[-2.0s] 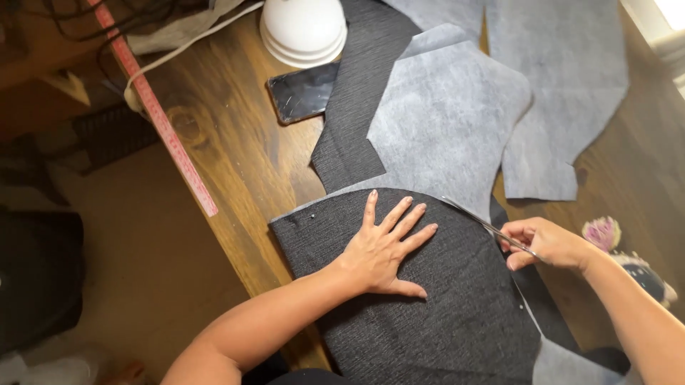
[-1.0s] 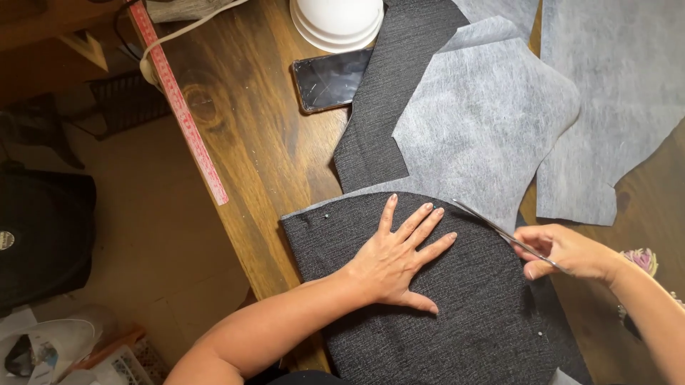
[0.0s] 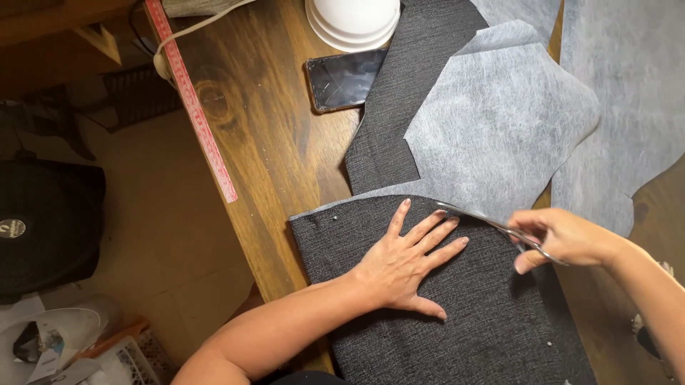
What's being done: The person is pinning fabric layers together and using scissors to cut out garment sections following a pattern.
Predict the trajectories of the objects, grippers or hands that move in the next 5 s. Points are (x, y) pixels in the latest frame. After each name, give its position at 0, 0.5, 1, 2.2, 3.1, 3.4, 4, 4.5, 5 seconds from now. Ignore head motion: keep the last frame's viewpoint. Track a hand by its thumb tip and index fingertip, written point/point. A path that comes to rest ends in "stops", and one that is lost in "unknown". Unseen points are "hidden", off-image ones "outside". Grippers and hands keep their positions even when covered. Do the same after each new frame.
metal scissors: (505, 228) (492, 220) (482, 212) (466, 202) (270, 319) (230, 288) (262, 238) (250, 241) (262, 234)
dark folded denim sleeve piece: (466, 337) (461, 327) (458, 324) (449, 324) (436, 352) (428, 352) (426, 363) (417, 352) (423, 348)
large irregular blue-grey denim remnant: (495, 126) (495, 126) (495, 126) (495, 126) (487, 157) (469, 164) (480, 162) (476, 157) (478, 157)
left hand: (445, 322)/(467, 239) (444, 319)/(465, 238) (444, 318)/(463, 235) (443, 315)/(462, 236) (306, 243)/(296, 215) (293, 229)/(278, 223) (291, 220)/(286, 222) (283, 223)/(278, 222) (292, 222)/(277, 217)
right hand: (512, 272)/(520, 251) (497, 262)/(521, 234) (492, 252)/(513, 222) (486, 229)/(497, 205) (237, 374)/(230, 347) (191, 310)/(195, 291) (233, 230)/(227, 235) (219, 225)/(215, 237) (227, 227)/(219, 237)

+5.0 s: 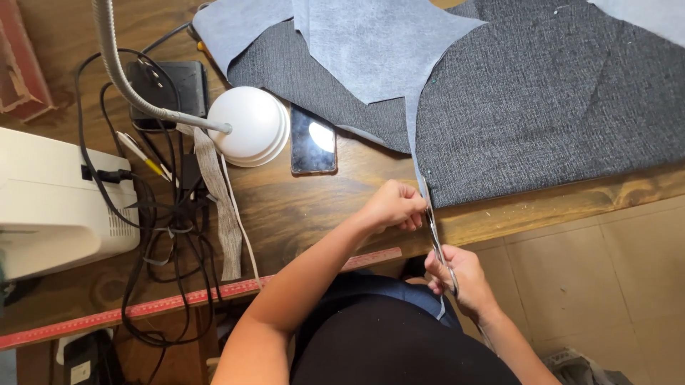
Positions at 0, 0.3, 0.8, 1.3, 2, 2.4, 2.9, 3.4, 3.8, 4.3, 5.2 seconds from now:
metal scissors: (433, 230) (431, 219) (429, 215) (429, 211) (430, 201) (433, 201) (429, 182) (425, 177) (421, 183) (421, 168) (432, 195)
dark folded denim sleeve piece: (557, 105) (561, 104) (567, 106) (563, 104) (572, 100) (568, 94) (570, 79) (571, 70) (569, 65) (578, 56) (612, 70)
large irregular blue-grey denim remnant: (385, 48) (385, 43) (380, 35) (378, 34) (380, 25) (379, 22) (378, 13) (379, 8) (377, 5) outside (386, 26)
left hand: (425, 205)/(421, 216) (424, 205)/(420, 213) (420, 206)/(416, 212) (423, 209)/(418, 214) (417, 154)/(415, 153) (416, 166)/(422, 163) (418, 167)/(418, 168) (416, 164)/(414, 165) (414, 168)/(411, 165) (414, 161)/(409, 160) (328, 143)/(353, 133)
right hand: (425, 256)/(430, 267) (423, 237)/(422, 249) (416, 236)/(422, 248) (413, 225)/(421, 239) (414, 210)/(421, 229) (426, 207)/(426, 229) (422, 190)/(418, 212) (412, 192)/(417, 207) (402, 198)/(413, 211) (406, 179)/(408, 195) (422, 215)/(423, 231)

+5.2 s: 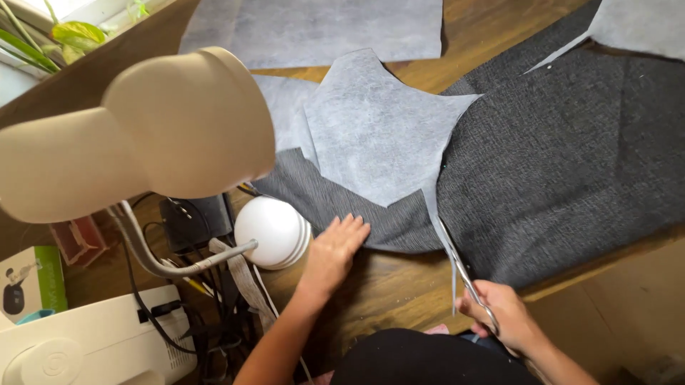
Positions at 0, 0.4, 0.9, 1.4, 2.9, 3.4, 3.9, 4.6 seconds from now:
metal scissors: (461, 269) (477, 284) (477, 285) (468, 280) (460, 259) (462, 268) (456, 256) (453, 236)
large irregular blue-grey denim remnant: (375, 130) (386, 143) (384, 141) (392, 142) (383, 137) (387, 137) (381, 137) (382, 140)
left hand: (347, 239)/(367, 225) (446, 269)/(454, 257) (458, 269)/(466, 269) (456, 266)/(459, 269) (450, 257)/(444, 188) (449, 263)/(441, 187) stops
right hand: (456, 296)/(461, 309) (473, 316)/(486, 327) (476, 318)/(480, 323) (458, 310)/(470, 317) (444, 284)/(453, 293) (442, 296)/(462, 306) (433, 274)/(449, 286) (438, 258)/(450, 274)

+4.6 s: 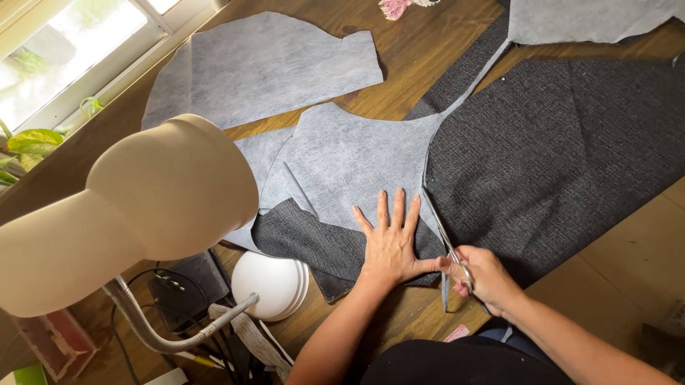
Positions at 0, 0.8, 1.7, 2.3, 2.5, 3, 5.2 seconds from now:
metal scissors: (444, 236) (445, 237) (451, 239) (571, 198) (577, 188) (540, 172) (588, 152)
large irregular blue-grey denim remnant: (353, 166) (351, 167) (336, 143) (352, 127) (354, 127) (348, 122) outside
left hand: (448, 266)/(416, 197) (441, 260)/(419, 198) (373, 201)/(385, 174) (439, 213)/(405, 183) (459, 225)/(416, 198) (370, 192)/(362, 190) outside
right hand: (436, 261)/(452, 273) (431, 255)/(442, 261) (446, 256)/(450, 270) (545, 248)/(562, 231) (562, 233)/(573, 212) (563, 190)/(563, 180) unknown

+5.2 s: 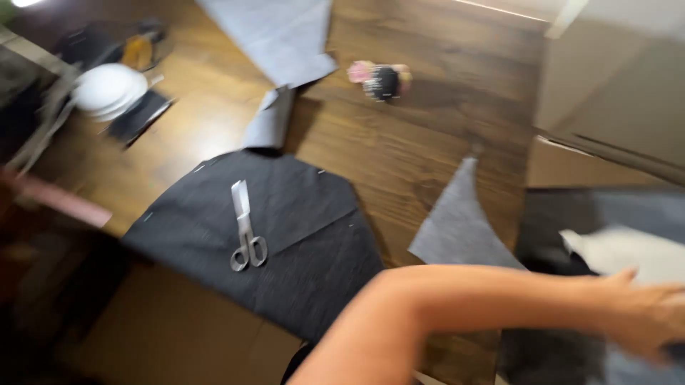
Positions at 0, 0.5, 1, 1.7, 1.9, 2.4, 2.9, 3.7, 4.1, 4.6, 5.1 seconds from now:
metal scissors: (244, 227) (244, 227) (244, 227) (244, 227) (262, 148) (285, 123) (373, 125) (235, 54) stops
dark folded denim sleeve piece: (278, 241) (298, 247) (269, 236) (323, 201) (313, 207) (281, 210) (296, 206) (311, 211) (307, 207) (300, 196) (308, 192)
small curled denim scrap: (271, 120) (271, 120) (275, 112) (155, 56) stops
sewing pin with green head: hidden hidden hidden hidden (143, 35) (143, 35) (143, 35) (157, 44) (201, 12) (299, 32) hidden
sewing pin with silver head: (148, 217) (148, 217) (148, 217) (148, 217) (148, 217) (148, 217) (148, 217) (148, 217) (148, 217) (148, 217) (218, 143)
left hand: (652, 364)/(671, 331) (276, 258)/(231, 231) (228, 299)/(239, 238) (251, 232)/(279, 187) (240, 218)/(269, 176) (225, 228)/(249, 176) (239, 183)/(229, 143) (210, 149)/(207, 148) (206, 152)/(205, 150) (206, 145)/(207, 146) (218, 147)/(221, 143)

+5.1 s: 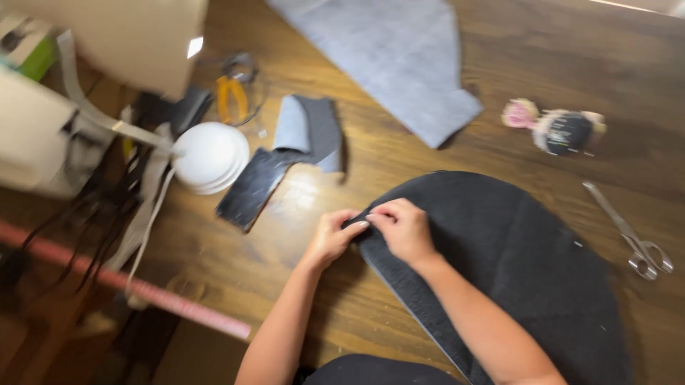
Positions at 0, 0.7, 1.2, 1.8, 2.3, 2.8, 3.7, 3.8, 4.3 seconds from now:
dark folded denim sleeve piece: (503, 283) (486, 278) (450, 238) (435, 214) (409, 183) (401, 176) stops
sewing pin with silver head: (369, 218) (592, 108) (583, 105) (583, 120) (578, 114) hidden hidden hidden hidden
sewing pin with white head: (578, 244) (578, 244) (578, 244) (578, 244) (578, 244) (484, 206) (563, 191) (584, 151) (573, 116)
left hand: (370, 223)/(369, 216) (350, 198)/(351, 191) (336, 119)/(341, 112) (373, 187)/(387, 171) (401, 224)/(403, 179) (457, 241)/(460, 211) (472, 245)/(476, 202) stops
right hand: (374, 215)/(374, 217) (588, 115)/(591, 121) (584, 120)/(572, 118) (578, 118)/(579, 122) (578, 112)/(581, 119) (482, 207)/(490, 201) (559, 197)/(561, 202) (597, 152)/(601, 161) (579, 120)/(590, 121)

